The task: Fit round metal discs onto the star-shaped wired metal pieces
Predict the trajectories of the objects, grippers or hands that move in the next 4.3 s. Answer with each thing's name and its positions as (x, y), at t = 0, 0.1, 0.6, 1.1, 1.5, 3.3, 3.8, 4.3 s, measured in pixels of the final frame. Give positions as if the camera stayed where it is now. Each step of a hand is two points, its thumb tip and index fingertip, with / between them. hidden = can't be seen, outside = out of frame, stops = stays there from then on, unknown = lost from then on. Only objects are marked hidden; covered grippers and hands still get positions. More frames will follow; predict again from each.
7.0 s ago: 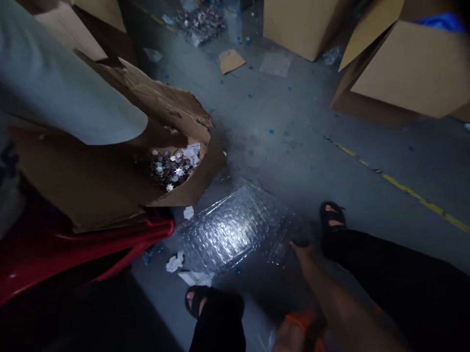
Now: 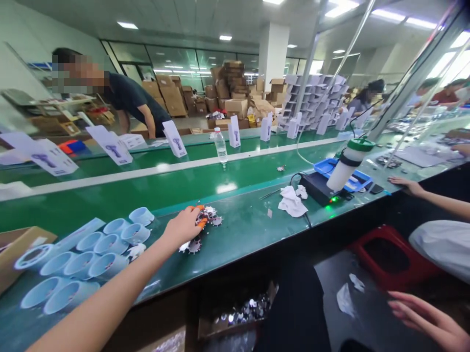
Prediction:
small flat metal blade: (269, 213) (269, 213) (269, 213) (269, 213) (269, 213) (268, 234) (248, 205) (232, 181)
left hand: (205, 219)/(203, 209) (203, 218)/(201, 208) (199, 253)/(197, 236) (201, 251)/(200, 237) (201, 251)/(199, 240) unknown
right hand: (396, 300)/(386, 294) (392, 296)/(380, 288) (301, 238)/(295, 234) (281, 221)/(275, 220) (302, 226)/(298, 224) (285, 239)/(283, 239) unknown

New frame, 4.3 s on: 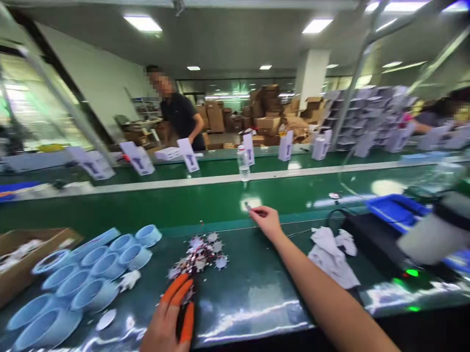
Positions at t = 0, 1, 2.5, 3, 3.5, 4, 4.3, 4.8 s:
small flat metal blade: (248, 206) (252, 210) (257, 220) (261, 209) (262, 212) (253, 220) (250, 235) (242, 241)
star-shaped metal piece with red wire: hidden (215, 217) (241, 241) (243, 239) (240, 241) stops
right hand: (246, 210)/(248, 210) (251, 209)/(254, 210) (257, 217)/(259, 218) (264, 212)/(264, 213) (266, 211)/(268, 212) (255, 219)/(260, 221) (252, 234)/(255, 233) (244, 238)/(250, 238)

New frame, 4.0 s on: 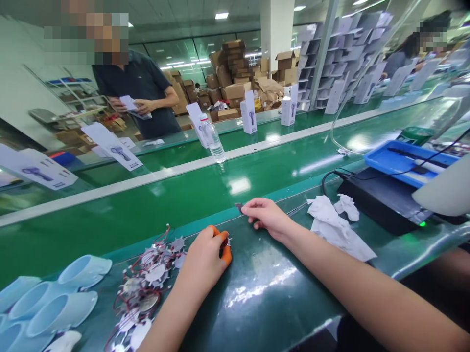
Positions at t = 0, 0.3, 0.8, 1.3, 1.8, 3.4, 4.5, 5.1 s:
small flat metal blade: (239, 208) (240, 225) (231, 236) (231, 237) (235, 240) (243, 202) (246, 199) (249, 198)
star-shaped metal piece with red wire: (224, 244) (223, 240) (222, 242) (223, 243) (227, 245) (228, 194) stops
star-shaped metal piece with red wire: hidden hidden hidden hidden hidden hidden (182, 240) (225, 235)
right hand: (240, 209)/(246, 210) (240, 228)/(244, 225) (230, 236)/(238, 234) (228, 238)/(236, 236) (230, 244)/(236, 241) (244, 203)/(246, 202) (247, 200)/(251, 200) (248, 198)/(253, 199)

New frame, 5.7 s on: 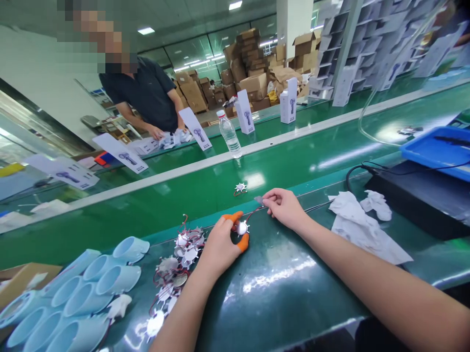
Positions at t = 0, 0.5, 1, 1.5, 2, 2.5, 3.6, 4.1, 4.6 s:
small flat metal blade: (259, 200) (259, 199) (258, 202) (250, 226) (250, 227) (252, 226) (252, 226) (252, 224) (253, 228)
left hand: (245, 234)/(244, 213) (239, 228)/(236, 207) (244, 238)/(248, 225) (242, 233)/(241, 225) (245, 232)/(242, 223) (244, 231)/(243, 226) (245, 233)/(245, 228) stops
right hand: (261, 201)/(263, 201) (260, 200)/(263, 200) (260, 203)/(261, 203) (253, 225)/(254, 227) (255, 226)/(254, 227) (254, 227)/(254, 227) (253, 228)/(254, 228) (256, 226)/(254, 228) (254, 230)/(255, 230)

